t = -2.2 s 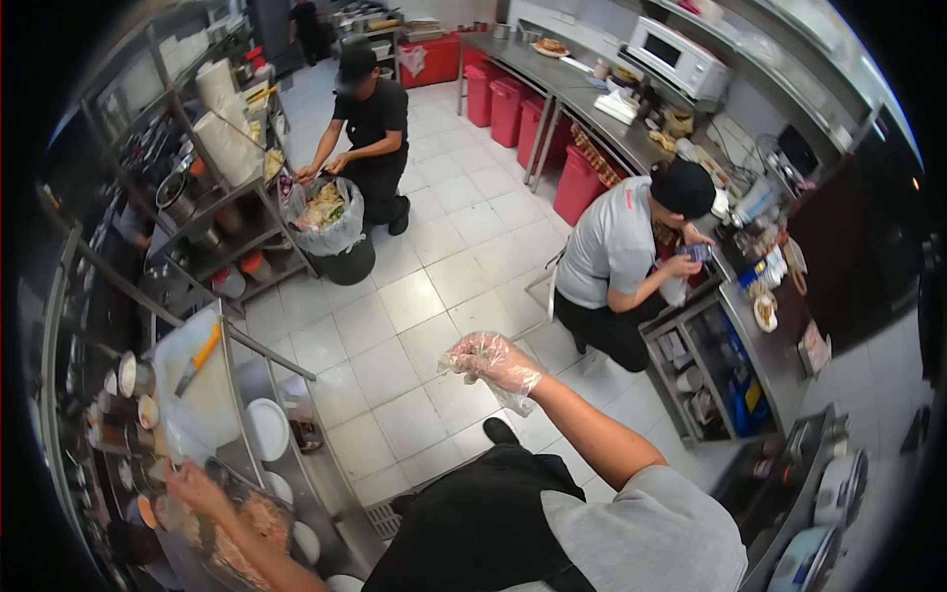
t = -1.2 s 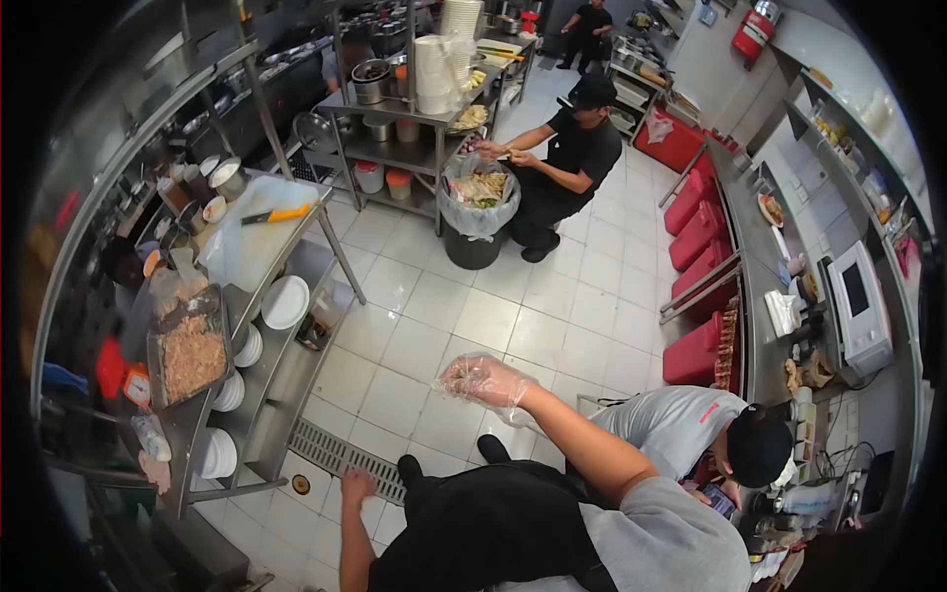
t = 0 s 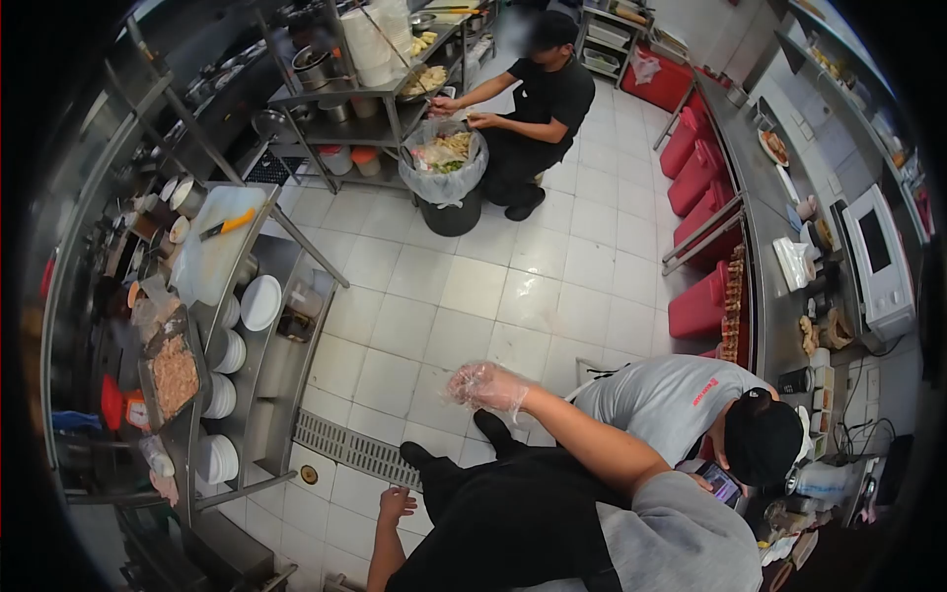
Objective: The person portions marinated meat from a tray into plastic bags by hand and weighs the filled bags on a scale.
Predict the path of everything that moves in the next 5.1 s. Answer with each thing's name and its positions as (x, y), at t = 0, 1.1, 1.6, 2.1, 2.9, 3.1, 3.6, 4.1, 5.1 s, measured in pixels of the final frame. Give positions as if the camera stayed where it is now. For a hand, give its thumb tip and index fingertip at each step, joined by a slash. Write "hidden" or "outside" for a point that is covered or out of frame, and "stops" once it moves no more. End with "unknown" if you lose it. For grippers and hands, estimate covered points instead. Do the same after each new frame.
clear plastic bag: (192, 266) (192, 266) (192, 266) (192, 266) (186, 267) (185, 262) (191, 261) (165, 273) (140, 366)
left hand: (407, 491)/(407, 492) (410, 487)/(411, 491) (330, 488)/(335, 490) (176, 391)/(168, 381) (192, 293)/(192, 288) (184, 284)/(181, 282) (194, 281)/(188, 284) (144, 284)/(145, 284) (122, 373)/(118, 376)
right hand: (457, 393)/(452, 392) (450, 403)/(445, 396) (403, 367)/(405, 364) (302, 354)/(303, 350) (248, 262)/(253, 263) (223, 260)/(228, 263) (196, 234)/(185, 243) (208, 249)/(197, 261) (131, 354)/(132, 346)

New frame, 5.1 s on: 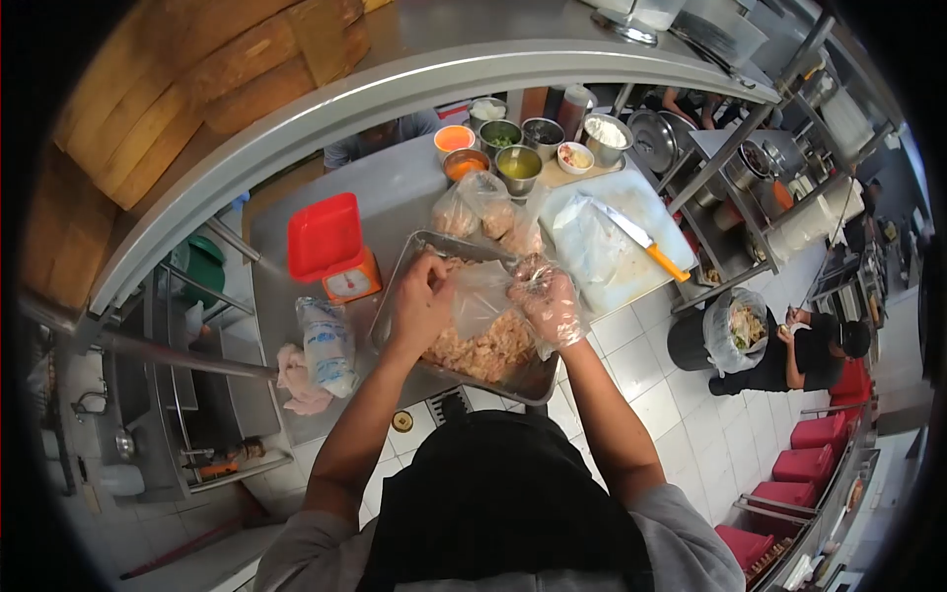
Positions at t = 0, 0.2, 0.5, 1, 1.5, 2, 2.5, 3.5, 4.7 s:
clear plastic bag: (476, 293) (461, 292) (443, 287) (399, 321) (387, 316) (398, 312) (407, 315) (435, 295) (436, 284)
left hand: (450, 281)/(439, 278) (429, 285)/(422, 284) (435, 322)/(427, 313) (389, 339)/(385, 325) (379, 333)/(376, 320) (387, 326)/(385, 316) (390, 329)/(391, 322) (419, 298)/(421, 294) (424, 288)/(424, 286)
right hand: (510, 290)/(519, 280) (494, 319)/(505, 307) (493, 298)/(504, 280) (489, 348)/(491, 311) (503, 306)/(495, 292) (489, 310)/(485, 274) (519, 323)/(510, 298) (526, 311)/(520, 290) (533, 268)/(505, 269)

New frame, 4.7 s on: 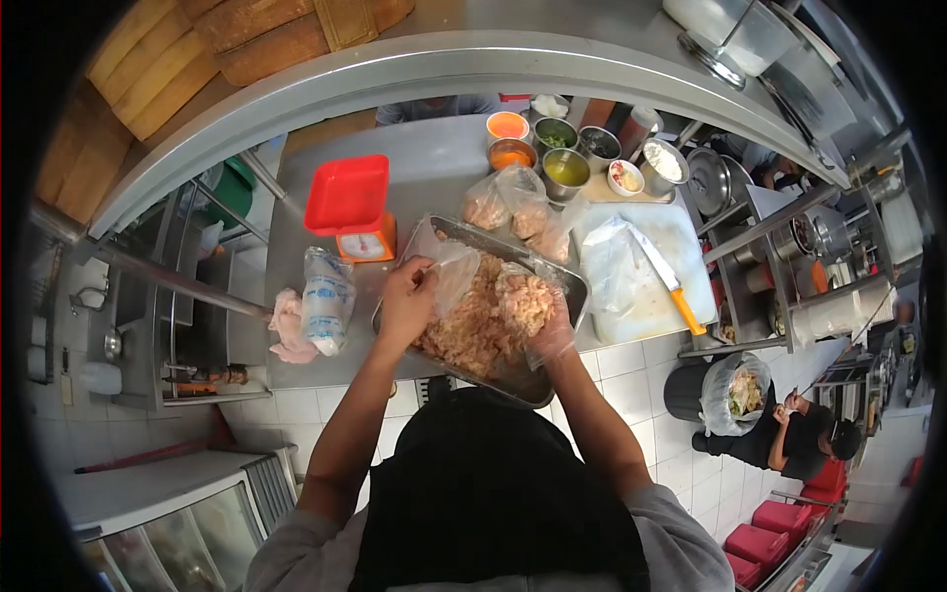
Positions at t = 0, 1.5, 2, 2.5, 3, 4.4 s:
clear plastic bag: (448, 269) (400, 227) (350, 173) (359, 182) (360, 170) (461, 188)
left hand: (433, 273)/(434, 270) (343, 170)/(353, 167) (315, 128)/(323, 123) (337, 142)/(332, 140) (331, 119)/(335, 121) (618, 314)/(625, 289)
right hand: (550, 281)/(522, 274) (513, 326)/(509, 297) (523, 324)/(521, 319) (536, 324)/(534, 321) (517, 339)/(523, 323) (605, 373)/(605, 361)

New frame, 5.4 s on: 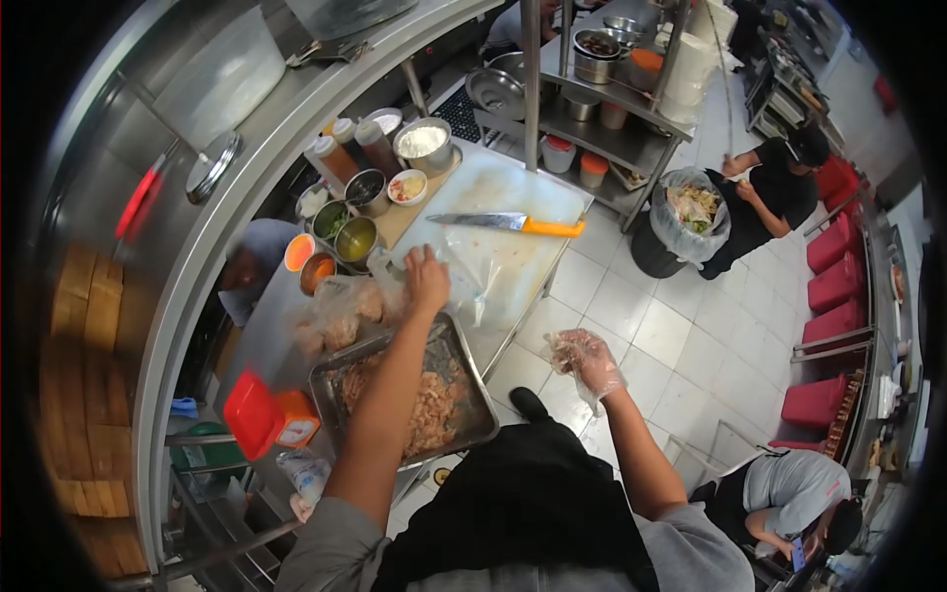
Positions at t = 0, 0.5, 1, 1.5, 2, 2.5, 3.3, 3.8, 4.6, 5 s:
clear plastic bag: (465, 274) (459, 277) (393, 323) (364, 367) (389, 399) (396, 393) (376, 425) (374, 434) (358, 437) (312, 469)
left hand: (443, 264)/(428, 250) (435, 267)/(426, 260) (381, 331)/(381, 326) (371, 388)/(370, 374) (390, 431)/(391, 413) (370, 425)/(373, 420) (355, 409)/(374, 430) (355, 426)/(373, 441) (347, 461)/(338, 457) (310, 482)/(314, 491)
right hand: (565, 342)/(559, 340) (570, 335)/(564, 331) (505, 330)/(500, 322) (400, 381)/(367, 321) (408, 333)/(409, 324) (443, 336)/(453, 333) (390, 428)/(380, 416) (386, 423)/(383, 416) (385, 414)/(389, 394) (421, 414)/(411, 377)

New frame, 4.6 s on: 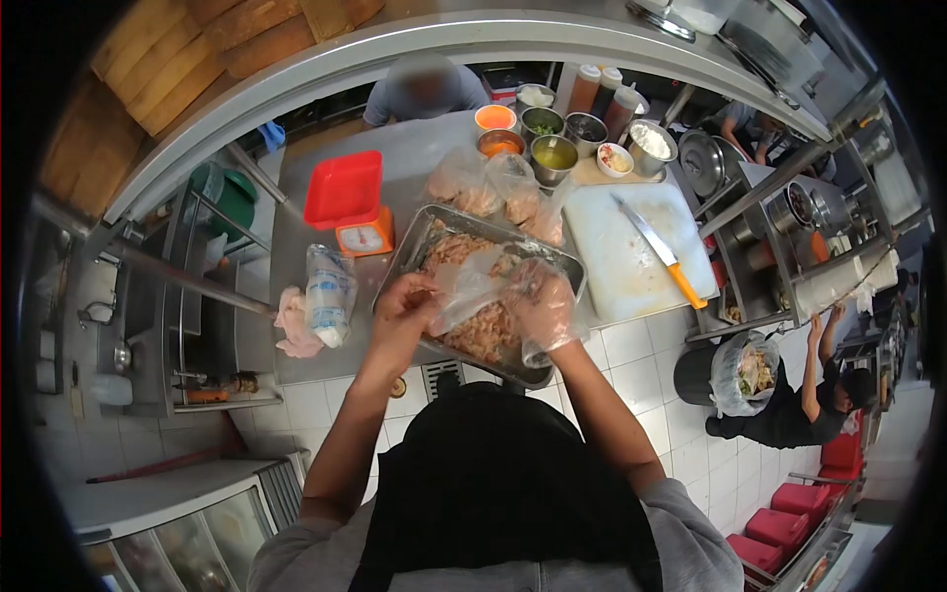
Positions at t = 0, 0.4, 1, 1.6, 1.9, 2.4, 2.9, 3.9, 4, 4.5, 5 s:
clear plastic bag: (468, 289) (384, 277) (390, 283) stops
left hand: (439, 298)/(433, 288) (367, 286)/(362, 298) (403, 309)/(396, 313) (410, 313)/(403, 317) stops
right hand: (503, 292)/(517, 281) (498, 321)/(515, 286) (473, 278)/(466, 258) (495, 302)/(496, 290) (431, 254)/(431, 247) (503, 305)/(505, 287) (504, 287)/(496, 259) (514, 295)/(515, 281) (514, 319)/(515, 302) (510, 330)/(520, 301) (537, 315)/(542, 300)

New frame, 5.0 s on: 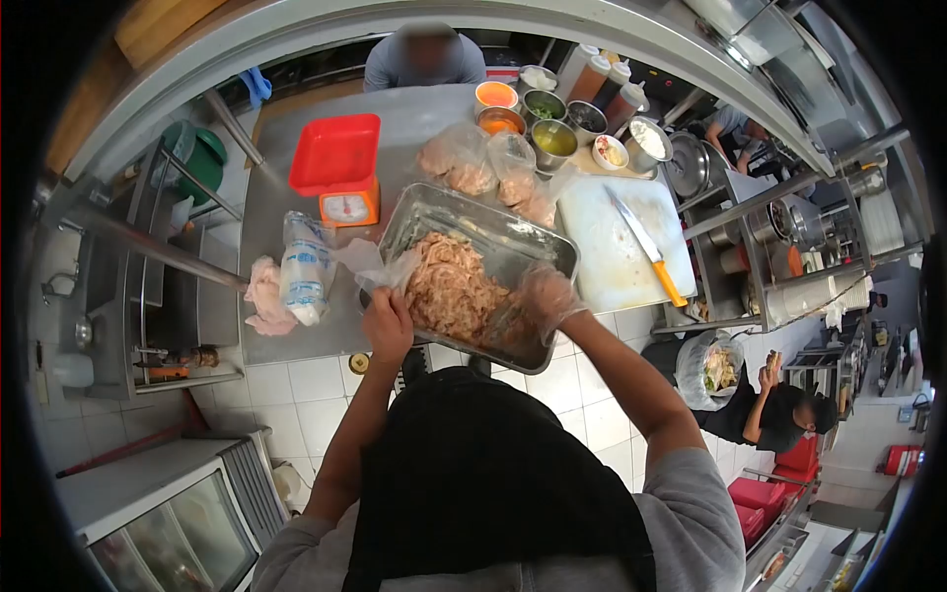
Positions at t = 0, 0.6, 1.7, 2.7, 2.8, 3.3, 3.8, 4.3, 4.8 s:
clear plastic bag: (377, 266) (383, 265) (441, 246) (438, 252) (478, 278) (486, 279) (475, 268) (466, 264) (412, 268)
left hand: (397, 293)/(393, 294) (394, 289)/(389, 292) (426, 246)/(424, 252) (427, 253)/(425, 255) (443, 255)/(439, 255) (449, 250)/(453, 243) (435, 258)/(439, 261) (443, 243)/(443, 237) (390, 225)/(403, 231)
right hand: (525, 300)/(530, 286) (524, 311)/(513, 269) (561, 248)/(523, 237) (511, 268)/(486, 264) (512, 269)/(483, 270) (478, 262)/(458, 264) (459, 265)/(449, 271) (494, 256)/(487, 231) (484, 307)/(497, 297)

